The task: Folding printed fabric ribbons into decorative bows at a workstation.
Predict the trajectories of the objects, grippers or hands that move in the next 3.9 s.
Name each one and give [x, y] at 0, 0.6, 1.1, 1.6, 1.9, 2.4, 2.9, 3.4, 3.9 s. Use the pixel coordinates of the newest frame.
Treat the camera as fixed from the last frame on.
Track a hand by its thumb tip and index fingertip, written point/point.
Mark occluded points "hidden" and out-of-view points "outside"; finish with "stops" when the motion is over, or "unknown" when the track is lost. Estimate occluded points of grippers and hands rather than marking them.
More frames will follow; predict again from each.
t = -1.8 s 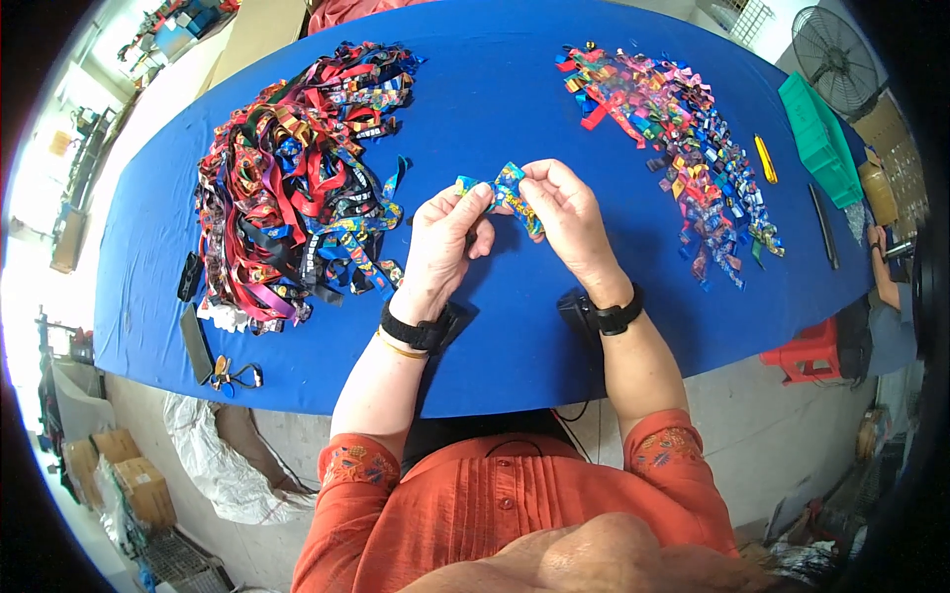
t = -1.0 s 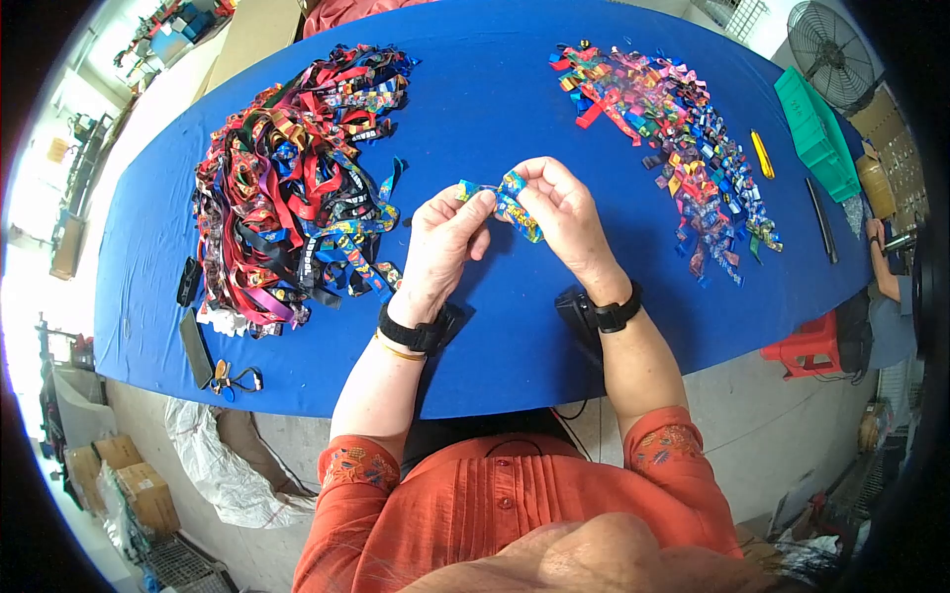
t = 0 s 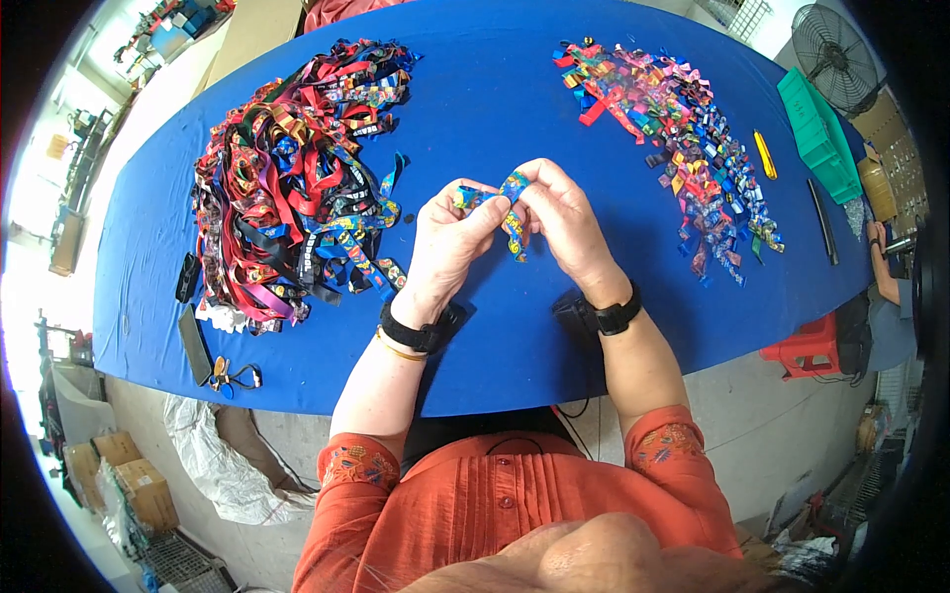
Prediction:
left hand: [500, 200]/[497, 199] [485, 192]/[497, 184] [479, 190]/[490, 183] [483, 190]/[496, 175] [487, 195]/[490, 188] [489, 200]/[484, 193] [483, 194]/[478, 188] [482, 190]/[477, 185] [476, 188]/[476, 186]
right hand: [522, 180]/[513, 186] [521, 175]/[520, 180] [521, 176]/[522, 182] [523, 175]/[524, 180] [520, 177]/[521, 179] [531, 182]/[535, 167] [527, 178]/[531, 167] [516, 187]/[514, 186] [519, 183]/[518, 192]

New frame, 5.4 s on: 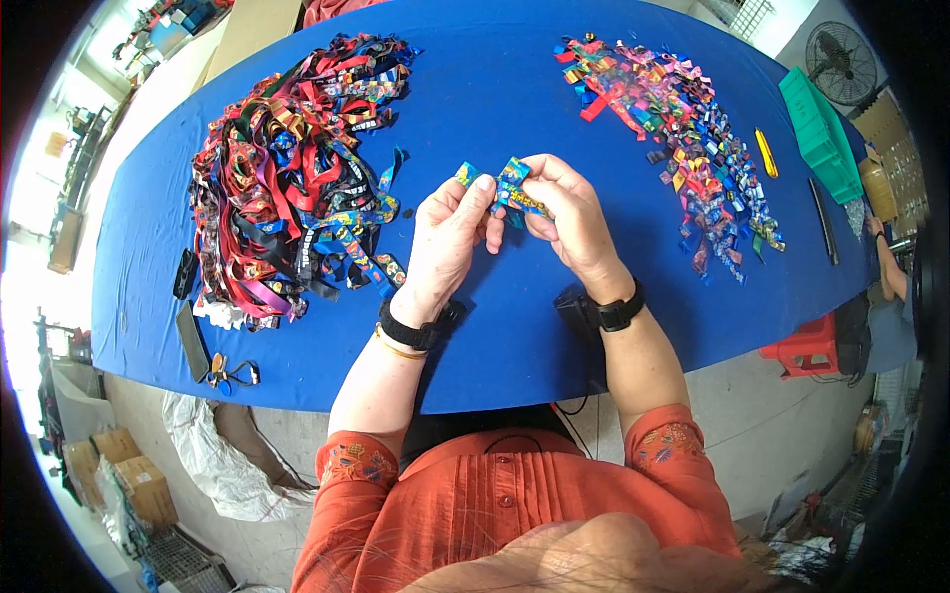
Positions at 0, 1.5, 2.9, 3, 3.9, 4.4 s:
left hand: [487, 179]/[495, 197] [487, 192]/[493, 190] [477, 185]/[490, 170] [476, 185]/[490, 170] [462, 177]/[481, 181] [465, 176]/[484, 180]
right hand: [531, 178]/[517, 175] [513, 176]/[498, 181] [526, 168]/[511, 171] [526, 168]/[510, 172] [533, 170]/[507, 159] [540, 165]/[508, 161]

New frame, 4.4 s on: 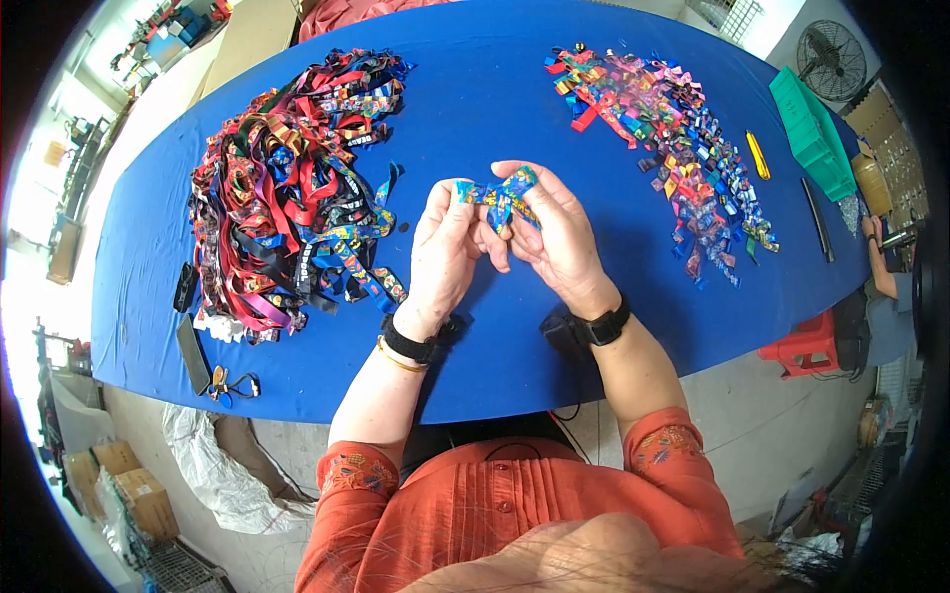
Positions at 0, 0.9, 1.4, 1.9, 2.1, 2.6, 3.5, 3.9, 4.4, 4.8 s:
blue and yellow printed ribbon bow: [499, 197] [495, 202] [499, 201] [502, 200] [502, 197] [492, 204] [476, 193] [481, 191] [488, 192] [500, 188]
left hand: [459, 190]/[477, 193] [469, 196]/[474, 185] [475, 201]/[474, 186] [477, 201]/[476, 192] [476, 201]/[475, 188] [495, 209]/[502, 208] [470, 193]/[474, 190] [466, 190]/[480, 187] [469, 190]/[473, 193] [491, 202]/[488, 181]
right hand: [531, 177]/[500, 173] [527, 185]/[510, 161] [533, 181]/[523, 169] [544, 177]/[532, 170] [542, 176]/[530, 168] [518, 187]/[508, 167] [496, 201]/[496, 173] [498, 200]/[495, 201] [504, 195]/[501, 197] [505, 197]/[516, 184]

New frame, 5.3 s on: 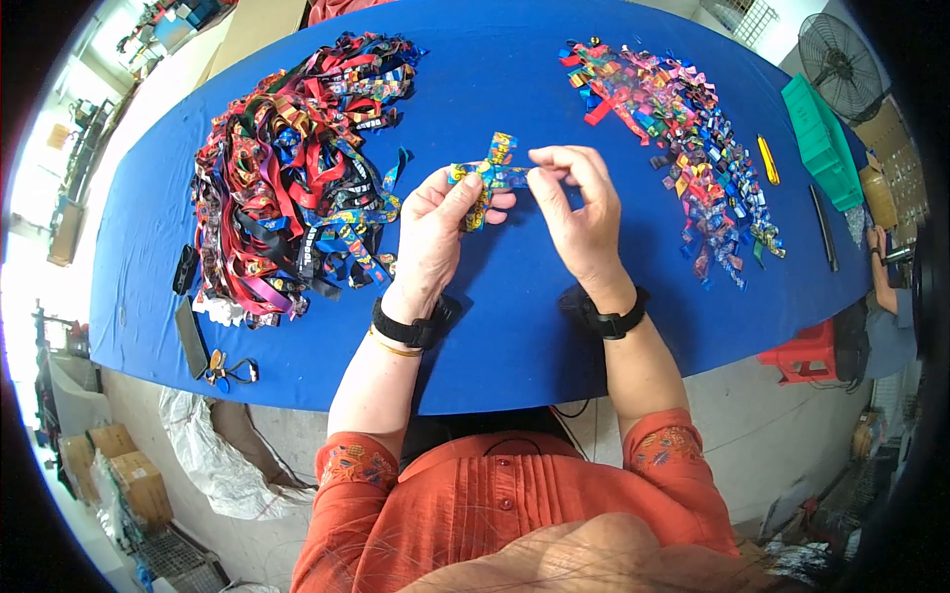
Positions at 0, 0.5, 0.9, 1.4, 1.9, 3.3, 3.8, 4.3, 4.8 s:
blue and yellow printed ribbon bow: [488, 175] [501, 182] [503, 187] [503, 188] [501, 186] [508, 183] [509, 179] [534, 165] [510, 185]
left hand: [474, 175]/[488, 170] [478, 174]/[494, 191] [479, 176]/[480, 177] [467, 172]/[475, 179] [473, 178]/[475, 183] [496, 189]/[499, 194] [495, 191]/[495, 188] [495, 198]/[498, 197] [488, 193]/[497, 184]
right hand: [532, 178]/[537, 161] [522, 178]/[516, 179] [522, 178]/[517, 188] [518, 180]/[516, 191] [521, 178]/[518, 189] [526, 174]/[522, 180] [523, 178]/[518, 177] [550, 160]/[545, 158] [523, 185]/[519, 185]

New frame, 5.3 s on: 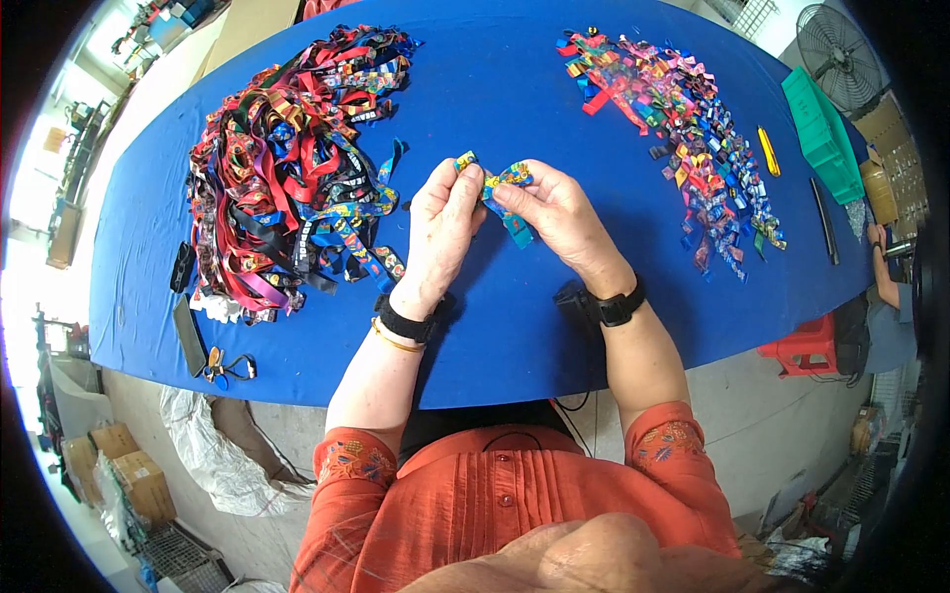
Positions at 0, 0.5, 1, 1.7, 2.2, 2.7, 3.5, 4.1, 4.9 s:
blue and yellow printed ribbon bow: [494, 185] [489, 189] [491, 185] [513, 208] [521, 206] [490, 177] [501, 189] [501, 185] [510, 198]
left hand: [474, 170]/[482, 182] [467, 165]/[484, 179] [470, 166]/[490, 173] [511, 197]/[516, 202] [520, 204]/[521, 213] [482, 172]/[491, 172] [503, 188]/[502, 184] [499, 185]/[505, 175] [506, 190]/[509, 191]
right hand: [500, 189]/[493, 186] [498, 191]/[500, 196] [502, 184]/[501, 189] [510, 182]/[512, 184] [519, 172]/[516, 180] [505, 188]/[509, 192] [515, 174]/[516, 182] [519, 179]/[519, 173] [524, 176]/[527, 177]

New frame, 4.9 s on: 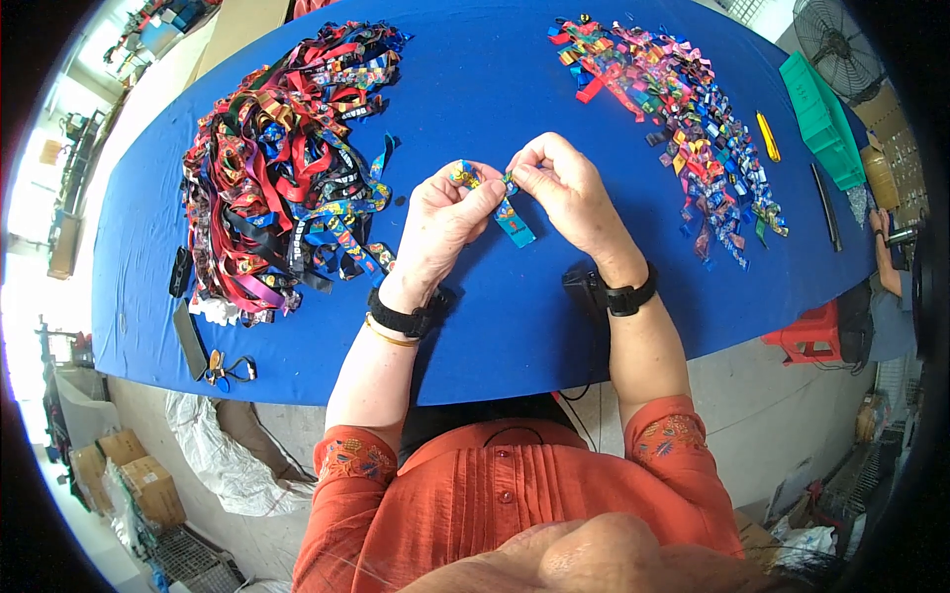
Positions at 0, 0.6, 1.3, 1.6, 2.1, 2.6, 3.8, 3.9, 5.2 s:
blue and yellow printed ribbon bow: [502, 190] [495, 176] [497, 188] [501, 191] [493, 168] [488, 172] [488, 168] [487, 168] [470, 180]
left hand: [497, 182]/[501, 183] [479, 169]/[491, 168] [491, 177]/[497, 180] [490, 180]/[494, 185] [484, 173]/[486, 167] [472, 167]/[478, 166] [468, 164]/[473, 166] [466, 162]/[471, 167] [453, 159]/[456, 166]
right hand: [516, 167]/[519, 168] [511, 166]/[508, 168] [510, 175]/[514, 169] [512, 168]/[515, 169] [497, 183]/[497, 172] [499, 180]/[501, 169] [503, 162]/[504, 161] [502, 162]/[503, 163] [486, 183]/[484, 189]

